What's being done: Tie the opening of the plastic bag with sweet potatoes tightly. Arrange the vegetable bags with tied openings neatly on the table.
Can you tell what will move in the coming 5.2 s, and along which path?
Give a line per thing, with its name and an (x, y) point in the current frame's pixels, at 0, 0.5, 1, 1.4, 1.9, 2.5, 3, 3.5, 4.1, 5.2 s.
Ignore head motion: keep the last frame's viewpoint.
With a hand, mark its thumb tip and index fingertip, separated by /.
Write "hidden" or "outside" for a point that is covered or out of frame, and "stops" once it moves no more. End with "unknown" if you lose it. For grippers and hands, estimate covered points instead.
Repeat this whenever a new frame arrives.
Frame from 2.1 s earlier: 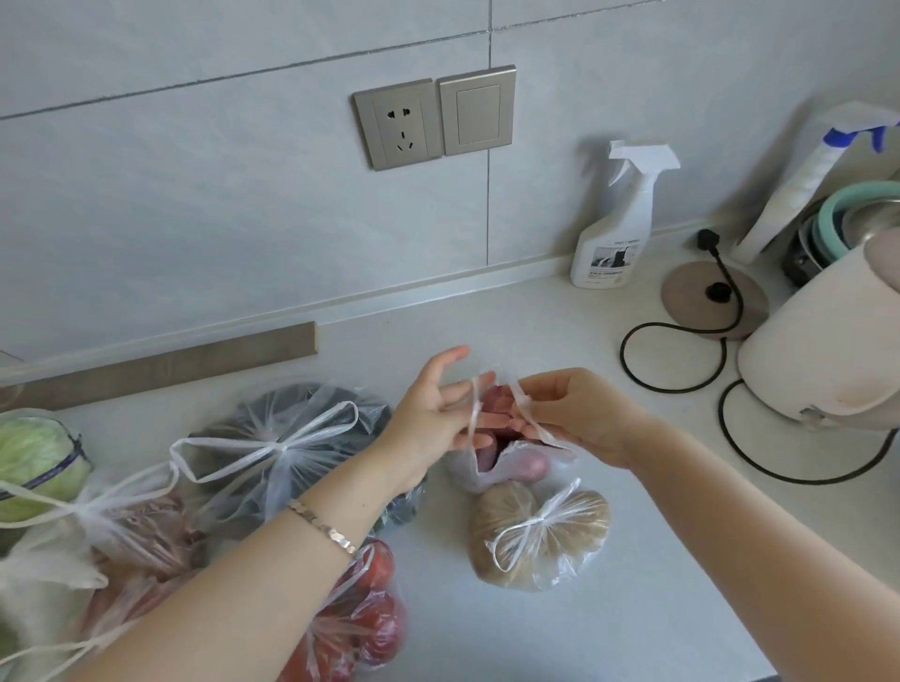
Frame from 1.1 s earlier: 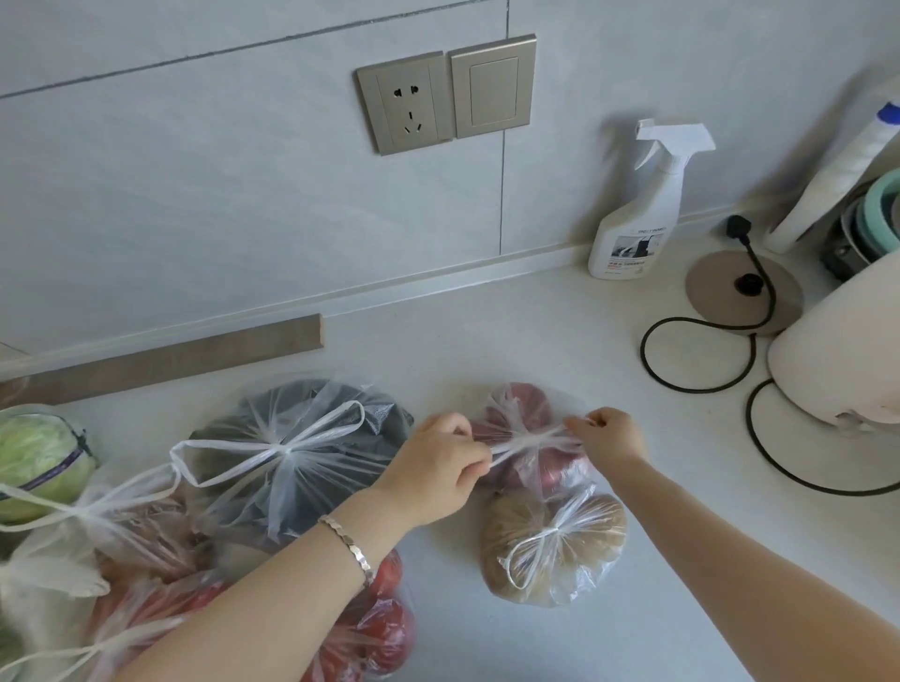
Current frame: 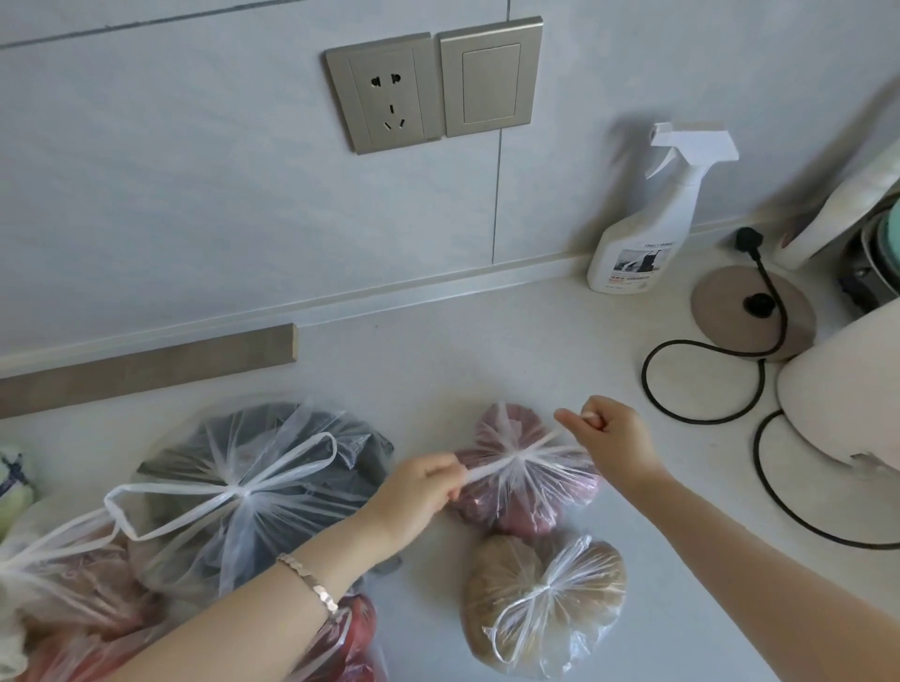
bag of purple sweet potatoes: (523, 471) (506, 479) (519, 486) (521, 477) (527, 470) (521, 470) (514, 449) stops
bag of two cabbages: (13, 485) (13, 485) (13, 485) (13, 485) (13, 485) (13, 485) (13, 485) (13, 485) (13, 485) outside
left hand: (467, 464)/(450, 497) (483, 466)/(510, 418) (519, 465)/(534, 420) (532, 456)/(512, 473) (479, 494)/(450, 509) (451, 476)/(450, 499) (414, 430)/(430, 435) (46, 626)/(84, 623) outside outside
right hand: (556, 414)/(600, 430) (530, 488)/(505, 463) (506, 464)/(490, 459) (553, 431)/(580, 441) (529, 404)/(557, 408) (542, 419)/(569, 434) (511, 409)/(511, 390) (196, 587)/(212, 573) outside outside

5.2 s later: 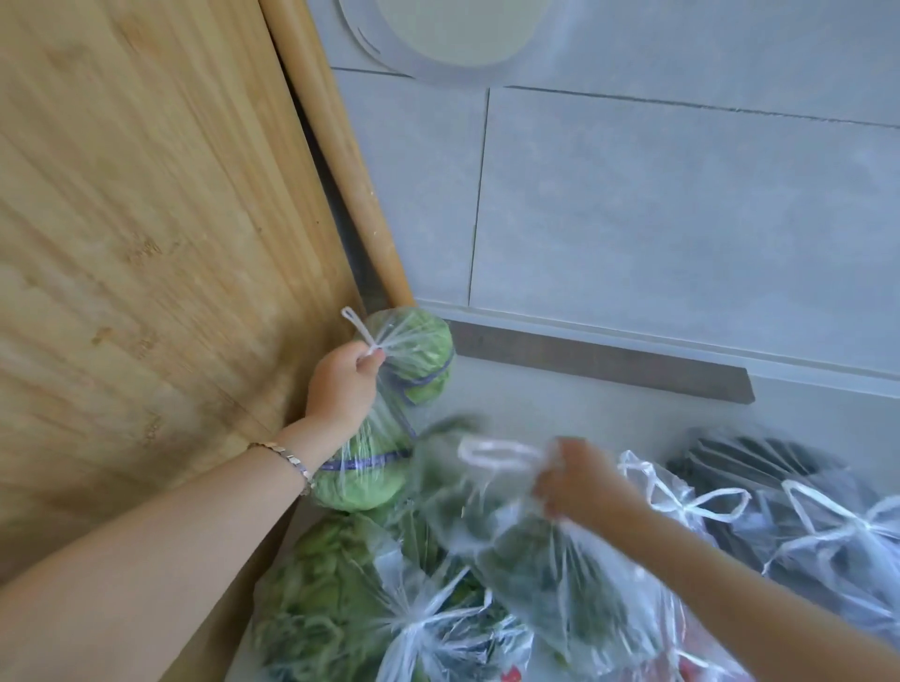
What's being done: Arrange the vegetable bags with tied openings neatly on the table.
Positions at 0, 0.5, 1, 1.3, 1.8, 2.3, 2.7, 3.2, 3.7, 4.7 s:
narrow bag of dark green vegetables: (523, 546) (466, 403) (465, 392) stops
red-printed bag of green vegetables: (377, 605) (377, 605) (377, 605) (396, 612) (367, 666) outside outside (305, 671) (315, 640) (315, 640)
bag with a pale green gourd: hidden (553, 573) (553, 573) (549, 558) (541, 572) (459, 627) (471, 613) (445, 570) (443, 605) (443, 605)
bag of carrots: (641, 533) (641, 533) (641, 533) (641, 533) (641, 533) (641, 533) (641, 533) (641, 533) (641, 533) (589, 456)
small bag of tomatoes: (692, 655) (692, 655) (692, 655) (692, 655) (692, 655) (692, 655) (692, 655) (692, 655) (692, 655) (699, 584)
left hand: (378, 346)/(360, 375) (378, 329)/(367, 357) (453, 506)/(439, 465) (405, 634)/(406, 579) (311, 609)/(303, 644) (269, 590)/(266, 581) outside/(391, 592) outside/(361, 567) (532, 515)/(518, 486) (575, 409)/(577, 425)
right hand: (546, 481)/(535, 479) (468, 385)/(479, 384) (519, 531)/(521, 502) (539, 586)/(564, 545) (507, 641)/(558, 575) (455, 641)/(468, 578) (463, 650)/(552, 612) (417, 559)/(471, 546) (621, 572)/(619, 560) (697, 546)/(721, 577)

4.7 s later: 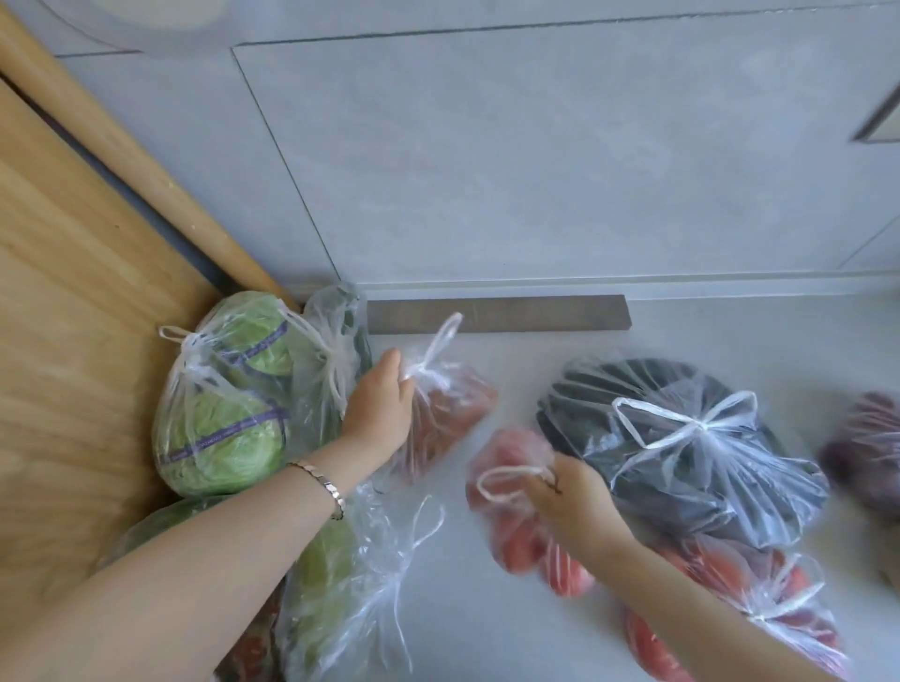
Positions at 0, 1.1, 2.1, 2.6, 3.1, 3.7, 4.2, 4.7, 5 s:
bag with a pale green gourd: (337, 584) (337, 584) (322, 547) (317, 548) (319, 556) (312, 561) (290, 517) stops
bag of carrots: (439, 411) (422, 388) (412, 373) stops
small bag of tomatoes: (527, 513) (494, 372) stops
large bag of tomatoes: (734, 612) (734, 612) (734, 612) (734, 612) (734, 612) (734, 612) (734, 612) (715, 629) (718, 626)
large bag of dark eggplants: (682, 447) (682, 447) (671, 444) (661, 558) (448, 617) (445, 584) (426, 574) stops
left hand: (403, 368)/(398, 384) (397, 339)/(397, 336) (360, 592)/(371, 559) (355, 581)/(360, 553) (318, 574)/(346, 540) (319, 579)/(340, 540) (432, 492)/(419, 445) (506, 519)/(490, 469) (529, 430)/(527, 364)
right hand: (528, 477)/(540, 502) (575, 411)/(575, 389) (736, 417)/(727, 430) (671, 439)/(716, 479) (432, 584)/(441, 614) (497, 530)/(525, 540) (535, 596)/(557, 523) (743, 623)/(707, 552) (742, 585)/(716, 577)

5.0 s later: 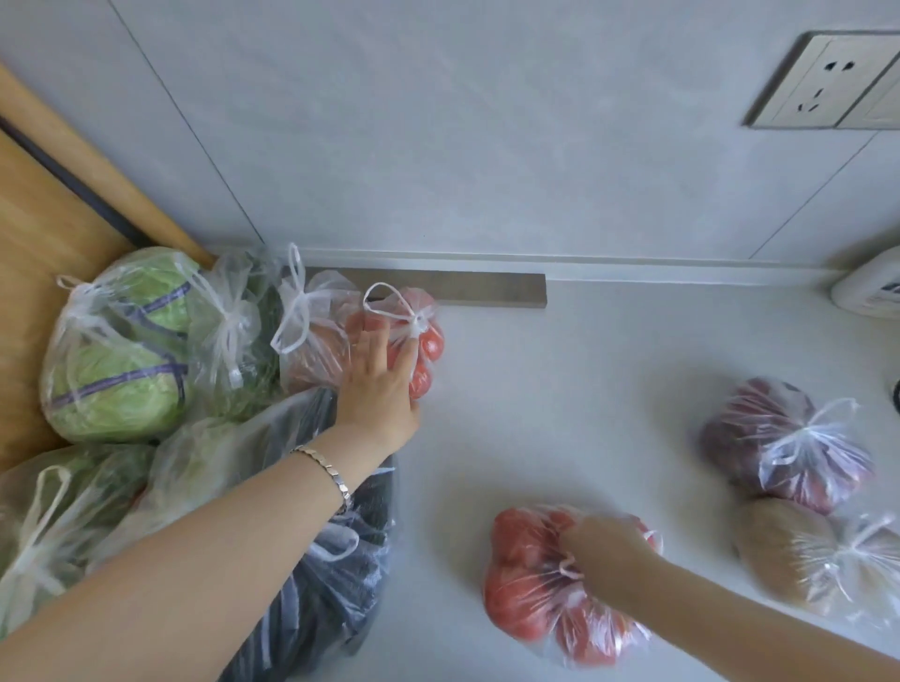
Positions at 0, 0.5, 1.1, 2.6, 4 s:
bag of purple sweet potatoes: (785, 443) (785, 443) (785, 443) (756, 446) (521, 523)
bag of yellow-brown potatoes: (818, 560) (818, 560) hidden (814, 581) (447, 538)
large bag of tomatoes: (570, 584) (566, 576) (506, 341) (495, 357) (495, 357)
left hand: (407, 392)/(411, 329) (423, 358)/(432, 311) (409, 368)/(422, 319) (834, 562)/(825, 555) (450, 513)/(445, 498)
right hand: (590, 545)/(575, 540) (555, 529)/(573, 543) (515, 310)/(529, 320) (830, 451)/(821, 448) (538, 522)/(533, 544)

